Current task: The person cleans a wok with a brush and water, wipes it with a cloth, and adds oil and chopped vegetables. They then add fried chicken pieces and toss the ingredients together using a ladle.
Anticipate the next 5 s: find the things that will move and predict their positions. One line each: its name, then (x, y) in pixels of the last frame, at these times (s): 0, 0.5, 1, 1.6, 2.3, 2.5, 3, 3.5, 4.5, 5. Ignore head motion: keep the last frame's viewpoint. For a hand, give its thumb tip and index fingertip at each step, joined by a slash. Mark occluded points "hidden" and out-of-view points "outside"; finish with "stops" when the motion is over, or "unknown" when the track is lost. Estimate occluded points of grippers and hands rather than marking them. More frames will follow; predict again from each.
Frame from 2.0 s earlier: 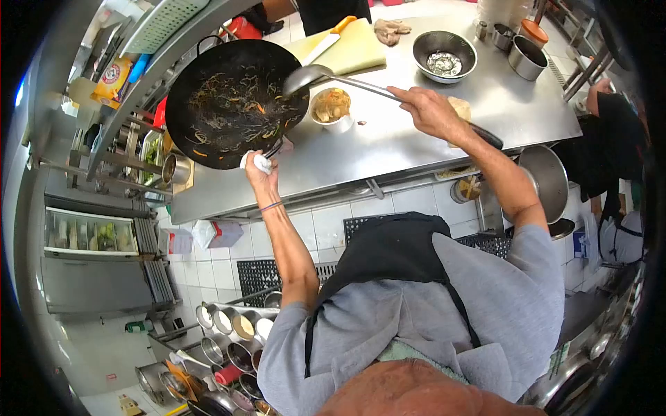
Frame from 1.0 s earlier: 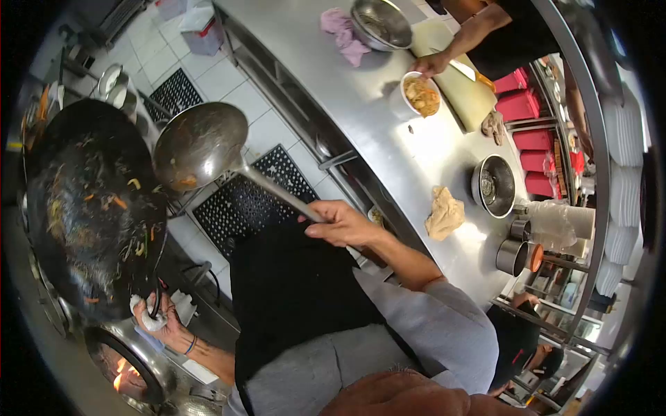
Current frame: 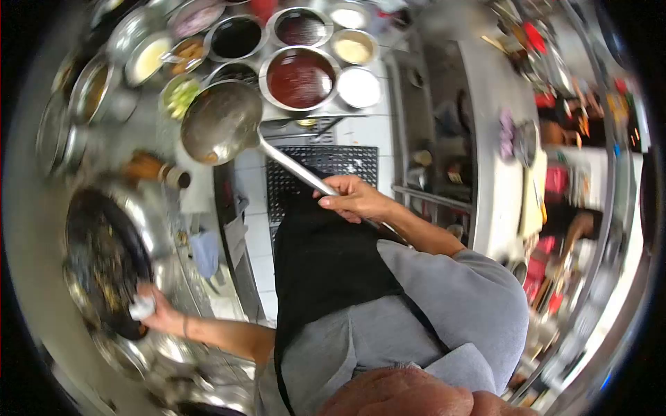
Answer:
long steel ladle: (281, 158) (200, 151) (162, 180) (66, 333) (105, 222) (102, 218) (106, 221) (104, 240) (50, 172) (62, 213)
white cloth: (142, 307) (175, 299) (241, 320) (225, 309) stops
left hand: (134, 301)/(136, 293) (156, 296)/(160, 289) (230, 318)/(228, 329) (218, 311)/(210, 323) (269, 245)/(271, 243) (260, 211)/(262, 208) (241, 190)/(242, 187) (245, 219)/(245, 215) (252, 200)/(253, 199) (292, 277)/(295, 274)
right hand: (324, 202)/(318, 200) (262, 162)/(256, 163) (200, 181)/(201, 182) (72, 337)/(69, 325) (139, 219)/(144, 214) (133, 215)/(139, 211) (136, 208)/(140, 206) (131, 228)/(142, 218) (45, 137)/(39, 145) (133, 296)/(133, 292)

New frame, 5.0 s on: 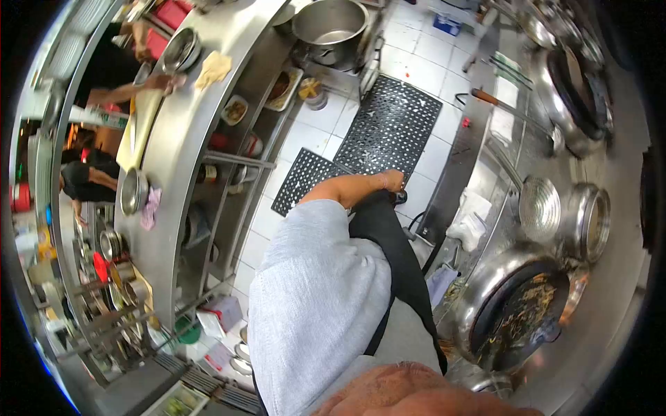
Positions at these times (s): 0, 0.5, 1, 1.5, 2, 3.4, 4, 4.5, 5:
black wok: (526, 315) (526, 315) (526, 315) (526, 315) (526, 315) (521, 322) (518, 323) (518, 327) (526, 324)
long steel ladle: (489, 392) (495, 371) outside outside (494, 411) (426, 378) (421, 358) stops
bamboo wok brush: (426, 344) (426, 344) (426, 344) (426, 344) (426, 344) (426, 344) (429, 346) (513, 337) (530, 312)
left hand: (401, 187)/(396, 185) (400, 178)/(399, 176) (380, 183)/(379, 185) (445, 138)/(439, 141) (496, 342)/(502, 341) (496, 338)/(496, 324) (501, 328)/(498, 319) (508, 318)/(505, 310) (507, 322)/(507, 313)
right hand: (493, 336)/(497, 330) (479, 369)/(481, 363) outside outside outside/(487, 414) (402, 362)/(410, 377) (424, 340)/(424, 349) (498, 362)/(502, 361) (528, 319)/(522, 322)

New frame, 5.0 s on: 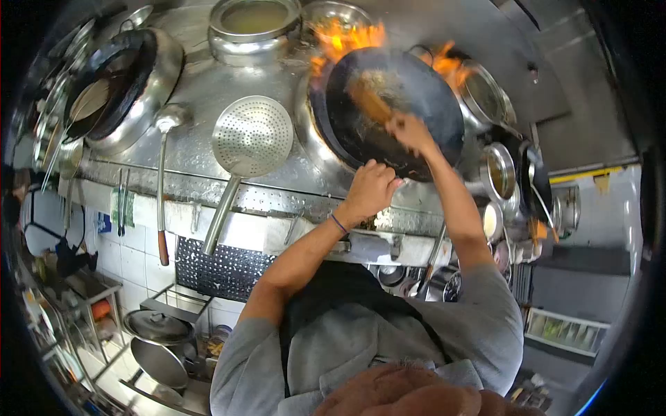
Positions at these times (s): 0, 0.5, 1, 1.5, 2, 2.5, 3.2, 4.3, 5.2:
white cloth: (300, 232) (300, 232) (300, 232) (300, 232) (300, 232) (300, 232) (310, 235) (325, 223) (382, 177)
bamboo wok brush: (377, 107) (376, 101) (373, 130) (398, 164) (454, 156) (395, 115) (389, 87) (367, 131) (409, 74)
left hand: (400, 185)/(388, 185) (406, 187)/(394, 186) (407, 188)/(395, 185) (413, 190)/(403, 187) (415, 187)/(403, 188) (413, 187)/(414, 180) (329, 251)/(297, 217) (327, 209)/(348, 195) (389, 167)/(391, 170)
right hand: (390, 128)/(393, 131) (381, 116)/(386, 116) (388, 145)/(389, 134) (431, 178)/(428, 169) (476, 171)/(479, 164) (407, 135)/(408, 127) (396, 112)/(400, 99) (394, 155)/(394, 142) (409, 105)/(420, 93)

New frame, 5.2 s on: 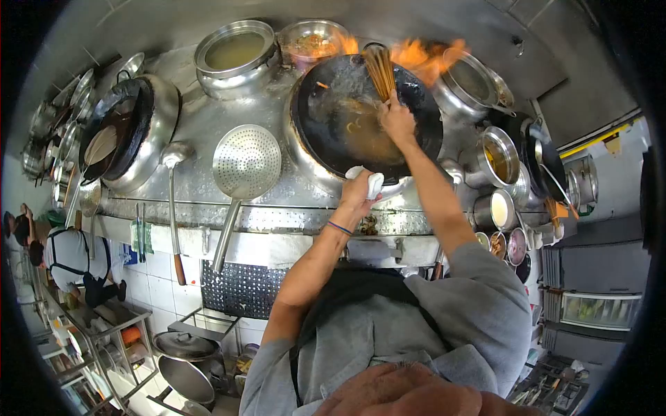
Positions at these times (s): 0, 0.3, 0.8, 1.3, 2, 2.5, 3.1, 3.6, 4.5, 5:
black wok: (369, 118) (369, 118) (370, 116) (366, 119) (371, 119) (368, 121) (372, 123) (371, 122) (288, 75) (283, 22)
white cloth: (368, 182) (368, 182) (368, 181) (367, 182) (367, 181) (367, 182) (367, 182) (362, 182) (252, 127) (258, 31)
bamboo wok brush: (382, 76) (359, 75) (427, 147) (360, 59) (477, 109) (392, 95) (421, 110) (440, 132) (435, 210) (433, 205)
left hand: (370, 171)/(373, 173) (370, 172)/(373, 174) (369, 172)/(372, 173) (369, 172)/(372, 175) (370, 170)/(373, 172) (367, 169)/(371, 171) (367, 166)/(371, 170) (367, 168)/(369, 173) (257, 113)/(263, 121) (261, 23)/(261, 24)
right hand: (384, 106)/(394, 92) (369, 106)/(369, 101) (448, 160)/(443, 146) (380, 75)/(378, 57) (480, 136)/(487, 124) (401, 114)/(407, 102) (431, 139)/(431, 127) (448, 163)/(455, 149) (428, 239)/(442, 226) (425, 238)/(440, 225)

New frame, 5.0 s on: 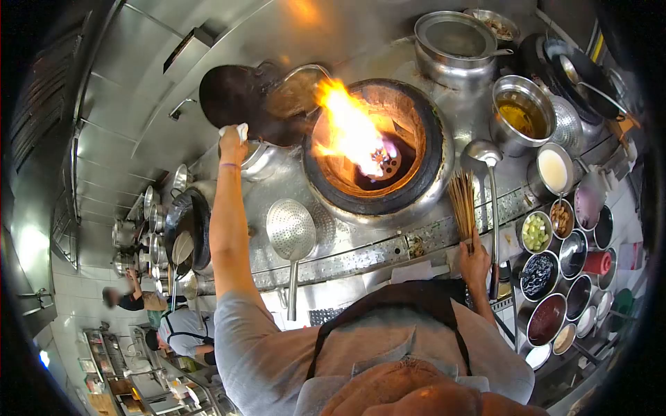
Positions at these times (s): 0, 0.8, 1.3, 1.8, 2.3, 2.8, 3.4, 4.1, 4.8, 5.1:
black wok: (258, 104) (260, 178) (352, 164) (360, 155) (357, 158) (362, 153) (359, 142) (355, 149) (361, 164) (364, 165)
white cloth: (237, 132) (223, 239) (336, 232) (372, 219) (375, 220) (381, 213) (367, 238) (364, 242) (363, 247) (362, 239)
bamboo wok brush: (463, 208) (465, 209) (361, 47) (331, 138) (373, 96) (382, 83) (379, 122) (415, 192) (466, 203) (467, 206)
left hand: (235, 124)/(236, 124) (225, 227)/(225, 232) (334, 221)/(335, 226) (369, 208)/(372, 212) (371, 204)/(378, 212) (375, 201)/(380, 206) (369, 235)/(364, 226) (369, 236)/(368, 238) (366, 238)/(365, 240) (362, 224)/(366, 229)
right hand: (464, 247)/(478, 227) (467, 245)/(479, 228) (368, 102)/(362, 83) (354, 164)/(349, 140) (380, 127)/(387, 106) (384, 125)/(394, 108) (397, 165)/(401, 153) (443, 221)/(437, 199) (487, 244)/(495, 218) (471, 244)/(482, 225)

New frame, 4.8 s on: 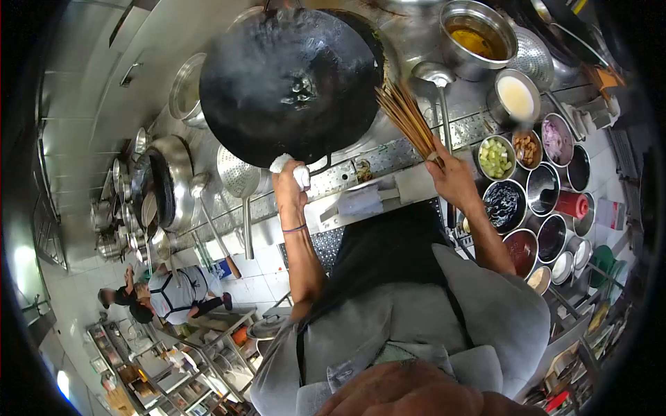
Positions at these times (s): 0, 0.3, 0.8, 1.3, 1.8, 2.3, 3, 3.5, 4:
black wok: (288, 88) (295, 90) (295, 90) (296, 87) (293, 97) (292, 90) (300, 77) stops
long steel ladle: (446, 130) (446, 130) (446, 130) (446, 130) (446, 130) (446, 130) (452, 164) (481, 134) (494, 82)
white cloth: (293, 171) (297, 164) (303, 143) (309, 140) (311, 167) (307, 159) (309, 143) (290, 195) (276, 210)
bamboo wok brush: (408, 121) (413, 126) (412, 141) (410, 132) (299, 124) (323, 87) (411, 167) stops
left hand: (296, 161)/(295, 163) (295, 149)/(299, 153) (302, 130)/(305, 137) (303, 128)/(309, 131) (311, 156)/(315, 161) (308, 148)/(308, 155) (306, 128)/(311, 132) (301, 196)/(299, 191) (276, 201)/(274, 196)
right hand: (433, 164)/(440, 135) (418, 165)/(429, 145) (442, 195)/(452, 184) (415, 160)/(428, 150) (343, 108)/(333, 90) (360, 92)/(362, 79) (445, 194)/(456, 185) (459, 192)/(465, 182) (496, 124)/(494, 126)

